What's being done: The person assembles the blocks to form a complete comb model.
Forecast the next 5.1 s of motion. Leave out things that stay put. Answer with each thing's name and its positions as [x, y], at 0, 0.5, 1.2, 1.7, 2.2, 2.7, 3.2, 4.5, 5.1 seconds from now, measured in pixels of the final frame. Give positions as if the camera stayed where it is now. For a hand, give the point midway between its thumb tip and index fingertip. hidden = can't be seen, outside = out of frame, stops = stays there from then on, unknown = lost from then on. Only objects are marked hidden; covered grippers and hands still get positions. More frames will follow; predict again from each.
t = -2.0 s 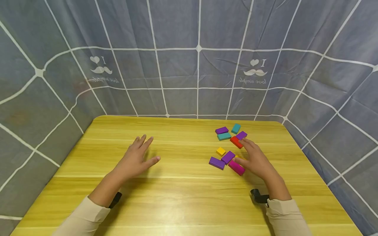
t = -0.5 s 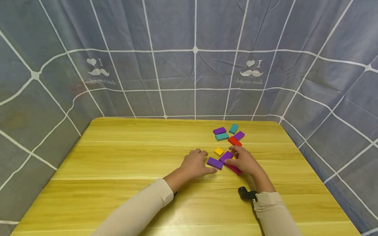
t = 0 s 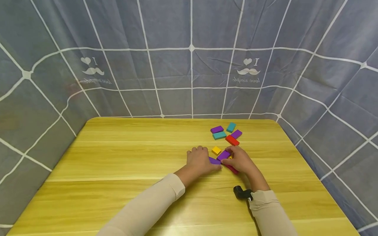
purple rectangular block: [214, 161] [210, 161] [192, 149] [180, 136] [180, 137] [181, 137] [181, 136] hidden hidden
purple rectangular block: [224, 155] [224, 156] [224, 156] [224, 156] [224, 155] [225, 154] [212, 149] [182, 151] [181, 147]
left hand: [212, 161] [209, 163] [190, 148] [177, 136] stops
right hand: [222, 156] [222, 156] [222, 157] [222, 156] [223, 155] [224, 154] [210, 150] [182, 150] [181, 147]

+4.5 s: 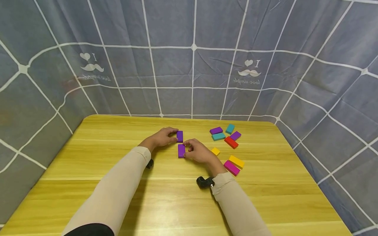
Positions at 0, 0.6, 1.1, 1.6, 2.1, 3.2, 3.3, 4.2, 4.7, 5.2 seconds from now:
right hand: [181, 150] [181, 147] [180, 147] [180, 147] [183, 146] [199, 142] [205, 143] [215, 151] [223, 152] [232, 158]

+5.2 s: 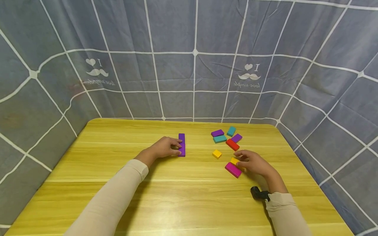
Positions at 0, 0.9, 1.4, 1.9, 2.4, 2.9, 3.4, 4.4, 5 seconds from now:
magenta rectangular block: [233, 170] [233, 170] [233, 170] [230, 169] [230, 170] [231, 165] [213, 158] [186, 162] [183, 163]
right hand: [233, 160] [235, 161] [232, 169] [229, 170] [230, 171] [229, 166] [212, 159] [184, 163] [182, 163]

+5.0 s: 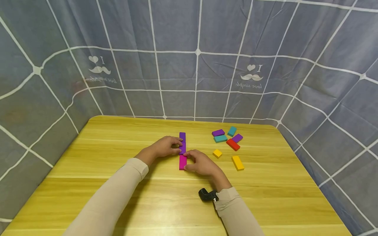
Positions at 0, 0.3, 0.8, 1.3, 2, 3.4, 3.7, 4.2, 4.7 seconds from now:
left hand: [179, 149] [179, 149] [180, 149] [180, 149] [179, 156] [179, 162] stops
right hand: [182, 162] [182, 161] [182, 161] [182, 160] [185, 159] [218, 153] [217, 154] [216, 156] [213, 157]

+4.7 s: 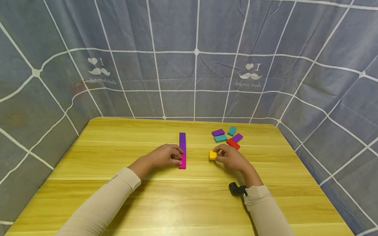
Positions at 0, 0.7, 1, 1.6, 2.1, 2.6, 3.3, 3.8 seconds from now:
small yellow square block: [213, 155] [196, 165] [188, 170] [184, 173] stops
right hand: [213, 156] [196, 166] [188, 171] [184, 174] [182, 173] [182, 173] [182, 173] [185, 167]

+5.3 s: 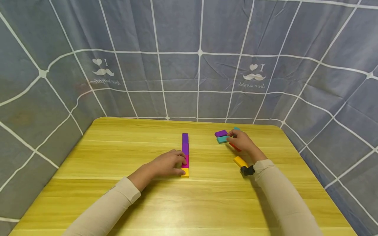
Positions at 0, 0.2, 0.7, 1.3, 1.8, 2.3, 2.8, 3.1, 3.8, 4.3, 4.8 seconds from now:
teal rectangular block: [223, 139] [223, 139] [223, 139] [223, 139] [219, 141] [217, 141] [214, 142] [213, 142] [213, 141] [212, 143] [210, 146]
right hand: [225, 138] [226, 138] [226, 138] [223, 140] [218, 142] [216, 143] [213, 143] [212, 143] [211, 142] [212, 142] [211, 146]

